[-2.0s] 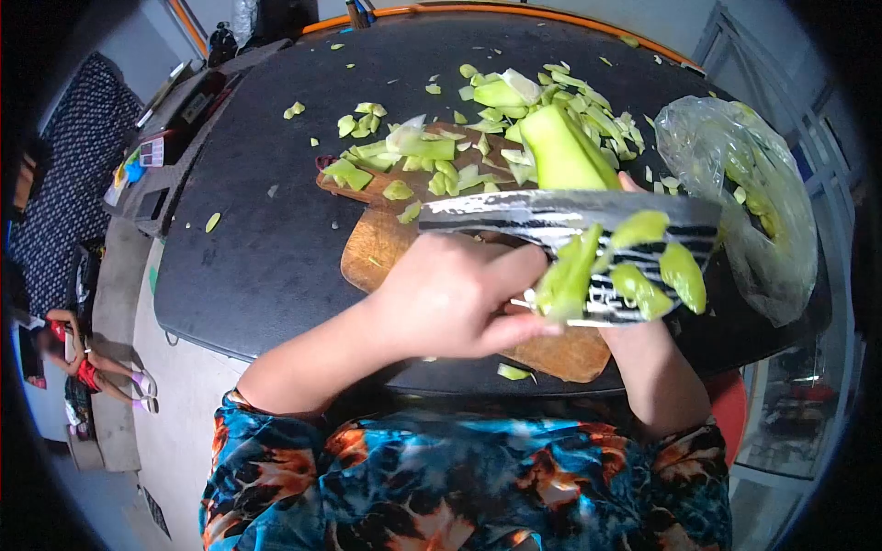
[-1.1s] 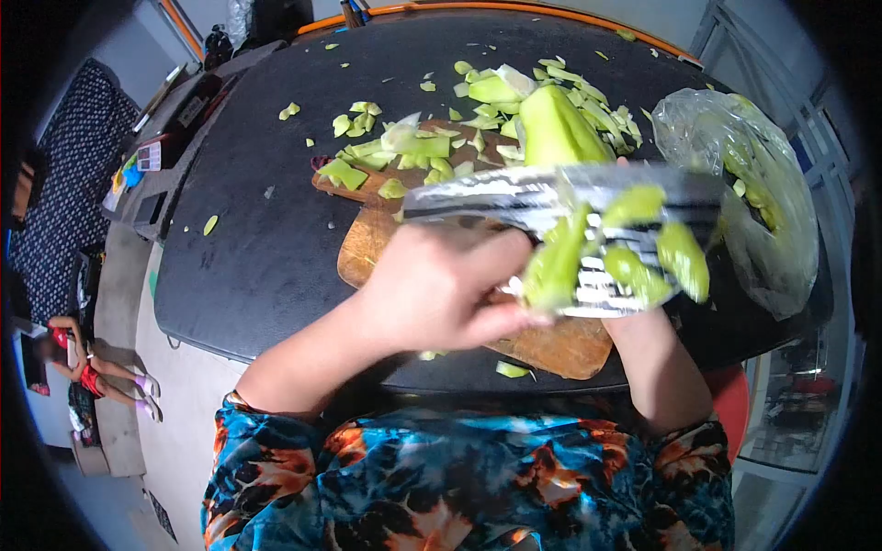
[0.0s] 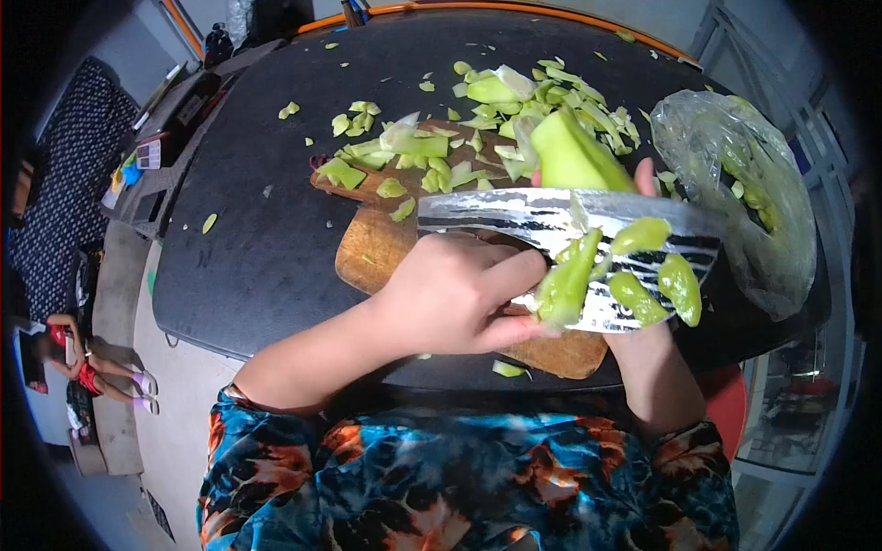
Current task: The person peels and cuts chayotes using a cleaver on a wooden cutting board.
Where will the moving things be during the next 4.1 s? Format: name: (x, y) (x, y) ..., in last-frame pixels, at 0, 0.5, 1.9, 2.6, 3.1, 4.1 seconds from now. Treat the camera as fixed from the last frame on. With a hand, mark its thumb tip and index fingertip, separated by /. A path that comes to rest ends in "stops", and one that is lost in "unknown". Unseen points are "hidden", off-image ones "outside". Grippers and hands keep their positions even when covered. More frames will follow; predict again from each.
cleaver with black striped blade: (606, 252) (614, 273) (595, 240) (616, 270) (594, 247) (611, 247)
left hand: (543, 331)/(525, 283) (548, 351)/(529, 305) (537, 313)/(510, 263) (549, 351)/(524, 304) (542, 323)/(515, 275) (553, 325)/(514, 285)
right hand: (647, 163)/(559, 145) (639, 161)/(563, 148) (627, 183)/(565, 164) (639, 159)/(552, 154) (623, 168)/(564, 147) (638, 161)/(576, 145)

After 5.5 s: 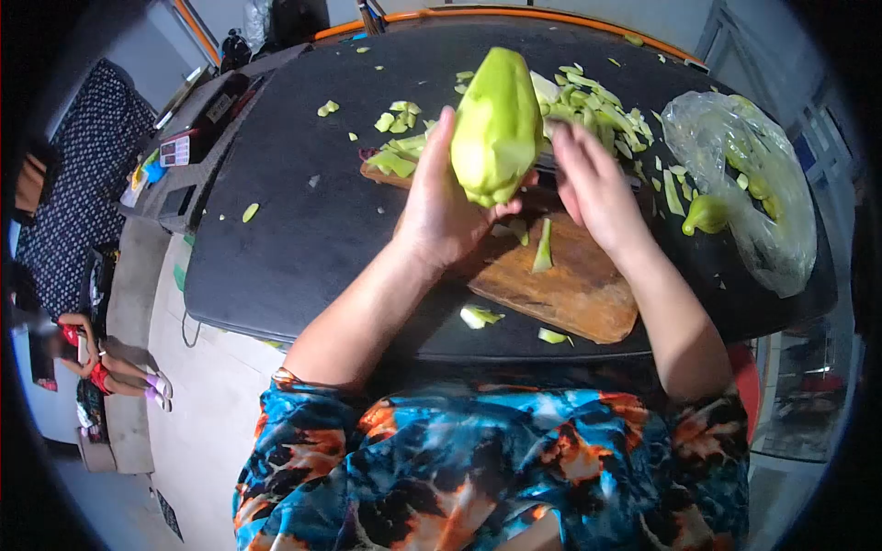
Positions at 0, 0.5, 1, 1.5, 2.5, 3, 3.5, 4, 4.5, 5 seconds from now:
large peeled chayote: (496, 128) (480, 137) (479, 156) (483, 148) (484, 123) (487, 163) (492, 121) (490, 163) (501, 126) (518, 178)
cleaver with black striped blade: (546, 160) (570, 174) (585, 110) (472, 227) (496, 173) (538, 133) (499, 174) (541, 122) (500, 180) (560, 93)
left hand: (442, 113)/(512, 122) (424, 114)/(496, 119) (432, 130)/(491, 136) (437, 132)/(508, 143) (458, 157)/(488, 156) (447, 140)/(497, 137) (462, 158)/(492, 157) (452, 141)/(500, 140) (469, 171)/(497, 168) (470, 152)/(517, 154)
right hand: (550, 137)/(543, 142) (588, 165)/(594, 162) (602, 152)/(602, 153) (504, 285)/(536, 247) (519, 228)/(560, 209) (559, 185)/(590, 190) (523, 229)/(563, 208) (570, 177)/(595, 180) (524, 244)/(565, 218) (567, 146)/(595, 161)

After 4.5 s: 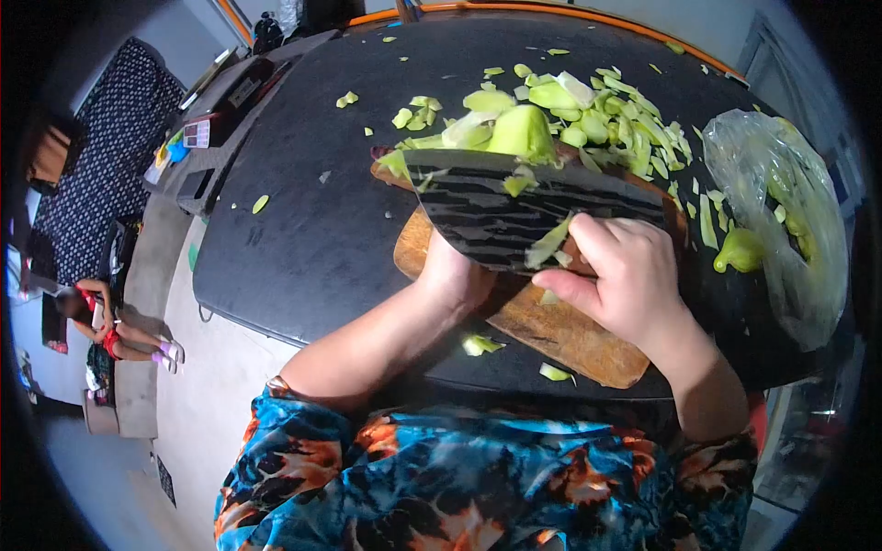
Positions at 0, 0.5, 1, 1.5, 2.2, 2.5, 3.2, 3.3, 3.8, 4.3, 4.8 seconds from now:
large peeled chayote: (521, 135) (535, 199) (501, 151) (530, 204) (504, 154) (516, 153) (512, 244) (516, 151) (545, 221) (471, 146) (483, 168)
cleaver with black striped blade: (510, 204) (589, 101) (484, 244) (648, 98) (492, 245) (501, 242) (549, 183) (506, 238) (599, 118) (495, 226) (481, 255)
left hand: (479, 185)/(514, 183) (478, 167)/(536, 170) (454, 133)/(525, 145) (477, 156)/(547, 164) (456, 139)/(528, 148) (470, 142)/(532, 152) (478, 165)/(546, 170) (467, 154)/(543, 170) (495, 178)/(554, 186) (425, 142)/(495, 144) (437, 142)/(507, 146)
right hand: (532, 281)/(584, 254) (596, 166)/(628, 185) (523, 319)/(583, 282) (652, 134)/(670, 161) (537, 320)/(591, 286) (543, 317)/(598, 284) (581, 256)/(625, 246) (546, 307)/(603, 284) (614, 180)/(643, 197) (535, 304)/(582, 269) (506, 324)/(556, 290)

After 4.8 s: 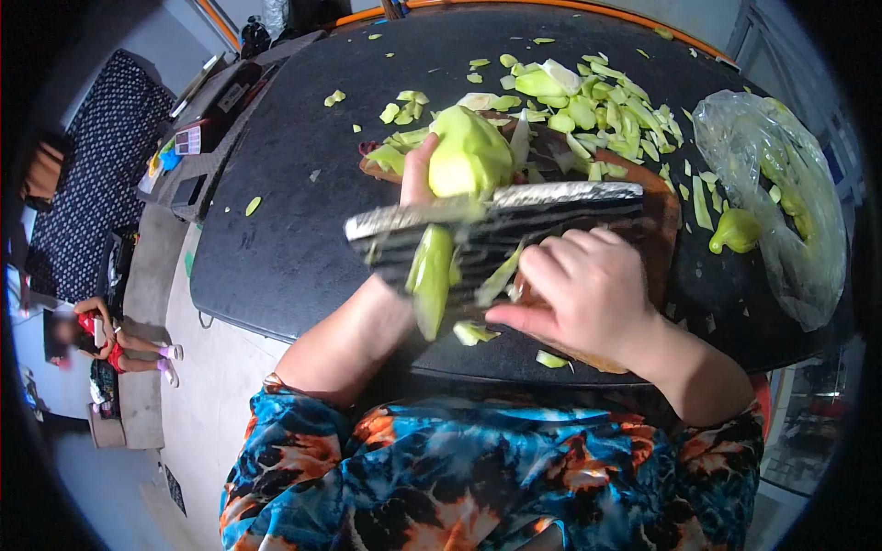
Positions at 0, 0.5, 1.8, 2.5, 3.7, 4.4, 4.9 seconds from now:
large peeled chayote: (469, 157) (461, 145) (472, 135) (484, 170) (480, 114) (484, 150) (499, 166)
cleaver with black striped blade: (469, 242) (460, 244) (482, 217) (623, 67) (510, 181) (595, 76) (606, 97)
left hand: (421, 134)/(492, 134) (412, 129)/(482, 126) (422, 128)/(494, 133) (437, 133)/(496, 142) (434, 121)/(490, 133) (445, 128)/(488, 130) (450, 132)/(520, 147)
right hand: (497, 311)/(547, 275) (509, 322)/(570, 277) (520, 285)/(571, 252) (650, 120)/(663, 154) (525, 256)/(576, 239) (618, 133)/(635, 157) (596, 150)/(622, 159)

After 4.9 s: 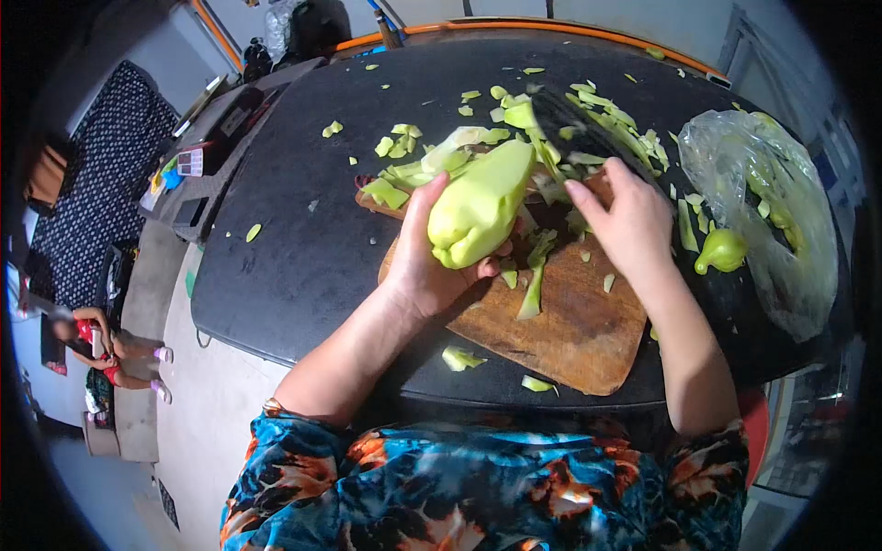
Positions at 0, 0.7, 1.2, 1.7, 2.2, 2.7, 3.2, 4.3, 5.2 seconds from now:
large peeled chayote: (481, 204) (452, 186) (453, 195) (450, 177) (457, 162) (486, 218) (437, 171) (444, 163) (436, 192)
cleaver with black striped blade: (586, 131) (445, 283) (563, 127) (498, 212) (465, 243) (603, 122) (464, 247) (469, 244) (505, 186)
left hand: (435, 173)/(502, 185) (413, 168)/(475, 172) (412, 175)/(472, 181) (415, 180)/(477, 180) (410, 179)/(481, 177) (436, 199)/(513, 210) (397, 180)/(460, 175) (398, 167)/(469, 168) (384, 169)/(462, 167)
right hand: (576, 183)/(603, 190) (479, 346)/(521, 308) (574, 195)/(603, 199) (517, 263)/(566, 250) (511, 307)/(556, 274) (615, 156)/(634, 182) (502, 310)/(546, 277) (503, 309)/(551, 281) (542, 246)/(570, 231)

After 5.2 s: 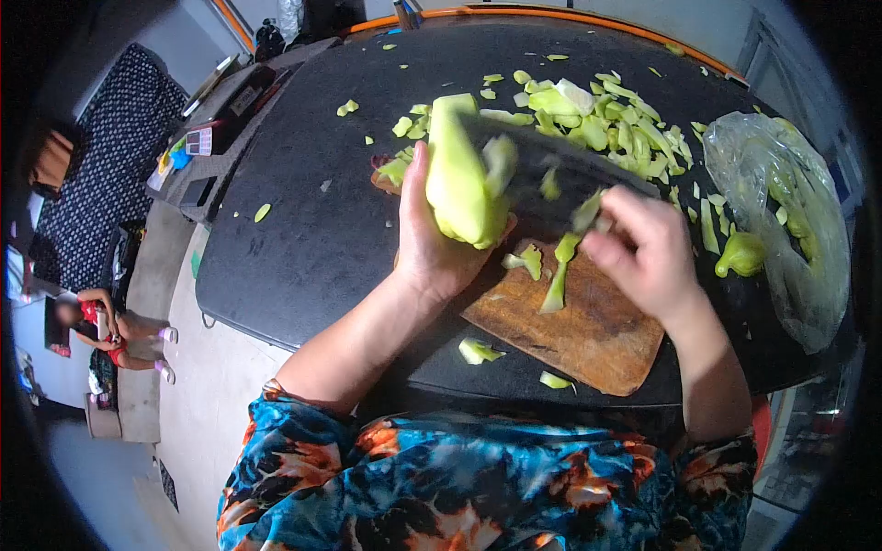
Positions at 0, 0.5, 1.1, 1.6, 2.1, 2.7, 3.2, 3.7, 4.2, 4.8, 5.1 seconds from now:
large peeled chayote: (463, 175) (455, 175) (454, 164) (459, 164) (469, 177) (470, 175) (477, 151) (488, 182) (490, 190) (495, 149) (496, 137)
cleaver with black striped blade: (540, 172) (475, 266) (496, 244) (492, 243) (468, 289) (604, 116) (497, 236) (588, 114) (536, 193) (512, 228) (532, 211)
left hand: (409, 147)/(490, 149) (401, 148)/(492, 163) (409, 148)/(486, 158) (418, 151)/(490, 160) (418, 148)/(505, 165) (410, 146)/(492, 152) (427, 142)/(503, 155) (432, 152)/(505, 160) (444, 160)/(521, 168) stops
right hand: (578, 238)/(604, 224) (511, 333)/(556, 301) (536, 304)/(584, 277) (528, 290)/(577, 266) (511, 353)/(558, 308) (623, 175)/(644, 195) (537, 291)/(584, 265) (621, 182)/(640, 194) (558, 265)/(601, 245) (544, 287)/(591, 266) (562, 281)/(607, 262)

